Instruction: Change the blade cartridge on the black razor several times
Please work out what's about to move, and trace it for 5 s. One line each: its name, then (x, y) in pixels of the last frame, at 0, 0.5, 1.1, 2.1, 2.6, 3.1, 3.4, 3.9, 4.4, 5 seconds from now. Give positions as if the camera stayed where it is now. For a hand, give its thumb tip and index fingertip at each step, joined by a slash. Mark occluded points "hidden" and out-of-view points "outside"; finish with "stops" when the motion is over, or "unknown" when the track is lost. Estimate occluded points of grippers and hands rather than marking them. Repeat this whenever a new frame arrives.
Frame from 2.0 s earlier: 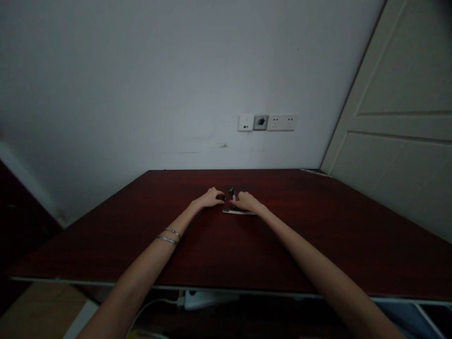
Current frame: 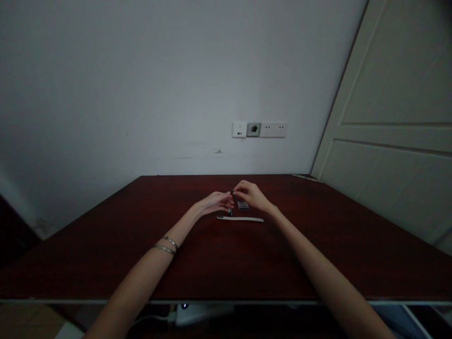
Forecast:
razor blade cartridge: (232, 194) (234, 192) (235, 193) (227, 186) (229, 186) (232, 189) (233, 192) (233, 194) (236, 197) (242, 203)
left hand: (230, 195)/(233, 200) (236, 199)/(235, 200) (234, 198)/(234, 199) (230, 190)/(229, 189) (232, 189)/(230, 189) (228, 188)/(228, 186) (230, 192)/(229, 191) (232, 194)/(232, 193) (234, 197)/(234, 196) (241, 211)/(241, 197)
right hand: (235, 193)/(234, 194) (237, 188)/(236, 189) (236, 189)/(236, 190) (236, 189)/(235, 190) (233, 190)/(232, 191) (238, 192)/(236, 193) (239, 193)/(237, 194) (236, 191)/(234, 193) (238, 196)/(237, 197) (247, 202)/(244, 204)

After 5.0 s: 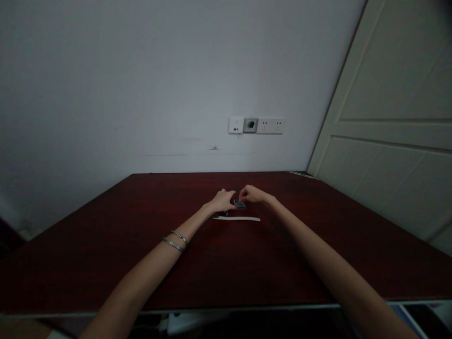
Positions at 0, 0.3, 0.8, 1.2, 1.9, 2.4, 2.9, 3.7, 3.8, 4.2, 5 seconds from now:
black and silver razor: (227, 213) (227, 213) (227, 213) (227, 213) (222, 199) (252, 186) (268, 192) (284, 190) (290, 192) (290, 194) (291, 199)
clear cartridge case: (240, 205) (240, 205) (240, 205) (240, 205) (240, 205) (240, 205) (239, 203) (237, 203) (238, 203) (239, 199) (282, 200)
left hand: (237, 209)/(237, 196) (237, 210)/(238, 198) (237, 210)/(238, 198) (237, 207)/(236, 192) (208, 186)/(210, 186) (228, 199)/(228, 193) (236, 206)/(238, 197) (238, 211)/(239, 201) (238, 211)/(239, 200) (240, 207)/(241, 195) (282, 205)/(281, 194)
right hand: (243, 201)/(240, 202) (243, 202)/(239, 204) (241, 202)/(238, 205) (241, 200)/(237, 202) (224, 206)/(224, 201) (253, 193)/(254, 193) (269, 199)/(269, 200) (285, 196)/(285, 196) (290, 197)/(291, 198) unknown

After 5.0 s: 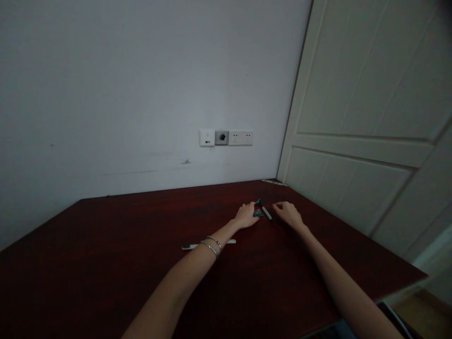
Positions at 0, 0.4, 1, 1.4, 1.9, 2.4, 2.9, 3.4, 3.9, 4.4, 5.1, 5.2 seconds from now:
white toothbrush: (209, 245) (209, 245) (209, 246) (209, 246) (269, 202) (274, 213) (270, 217) stops
left hand: (258, 219)/(256, 206) (259, 218)/(252, 196) (197, 203)/(193, 193) (182, 206)/(181, 199) (183, 204)/(181, 201) (183, 204)/(182, 203) (184, 206)/(184, 206) (188, 211)/(187, 209) (187, 213)/(188, 211) stops
right hand: (274, 206)/(274, 206) (268, 201)/(267, 201) (218, 248)/(217, 245) (220, 245)/(218, 245) (269, 204)/(272, 206) (276, 213)/(278, 213) (244, 203)/(246, 205) (214, 213)/(216, 212) (216, 213)/(216, 211) (216, 213)/(216, 211) (220, 208)/(218, 203) (228, 200)/(226, 196)

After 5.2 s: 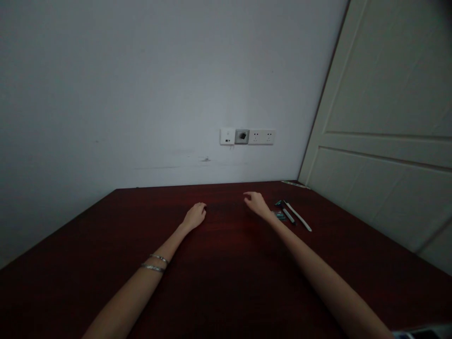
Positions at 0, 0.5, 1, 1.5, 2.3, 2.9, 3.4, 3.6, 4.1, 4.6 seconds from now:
black and silver razor: (287, 213) (287, 213) (286, 211) (280, 201) (233, 198) (203, 224) stops
white toothbrush: (298, 216) (298, 216) (298, 216) (298, 216) (298, 216) (298, 216) (295, 214) (294, 214) (296, 215) (269, 209)
left hand: (204, 210)/(206, 207) (204, 210)/(207, 207) (203, 210)/(206, 207) (203, 209)/(205, 206) (236, 196)/(235, 205) (205, 221)/(200, 226) (205, 224)/(200, 229) (206, 225)/(199, 229) (208, 220)/(199, 226) (205, 217)/(196, 224)
right hand: (247, 199)/(244, 194) (297, 210)/(298, 212) (287, 213)/(289, 215) (282, 205)/(282, 206) (236, 203)/(234, 203) (285, 208)/(286, 209) unknown

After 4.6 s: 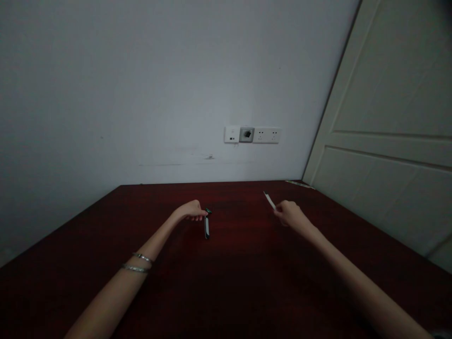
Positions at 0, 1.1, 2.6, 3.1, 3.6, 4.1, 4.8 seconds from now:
white toothbrush: (275, 208) (220, 232) stops
clear cartridge case: (283, 215) (283, 215) (263, 210) (233, 217) stops
left hand: (209, 214)/(200, 221) (208, 221)/(201, 227) (194, 200)/(194, 206) (194, 201)/(194, 208) (197, 204)/(197, 210) (201, 202)/(199, 210) (189, 202)/(188, 200)
right hand: (276, 212)/(278, 217) (219, 234)/(221, 233) (263, 217)/(257, 203) (232, 227)/(225, 210) (231, 227)/(226, 210) (234, 219)/(230, 206) (250, 206)/(249, 202)

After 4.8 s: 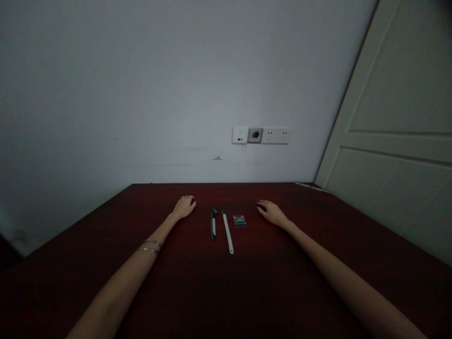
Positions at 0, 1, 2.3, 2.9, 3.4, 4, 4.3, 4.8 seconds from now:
black and silver razor: (213, 224) (213, 224) (214, 224) (215, 202) (224, 204) (232, 210) (236, 208) (236, 218)
left hand: (196, 202)/(195, 199) (189, 197)/(191, 193) (216, 222)/(212, 222) (216, 202)/(213, 208) (225, 201)/(224, 210) (233, 207)/(228, 219) (223, 191)/(227, 199) (225, 186)/(241, 192)
right hand: (258, 208)/(256, 203) (260, 208)/(257, 204) (260, 208)/(257, 204) (260, 204)/(258, 201) (242, 197)/(236, 197) (234, 202)/(228, 201) (235, 199)/(232, 203) (234, 205)/(232, 214)

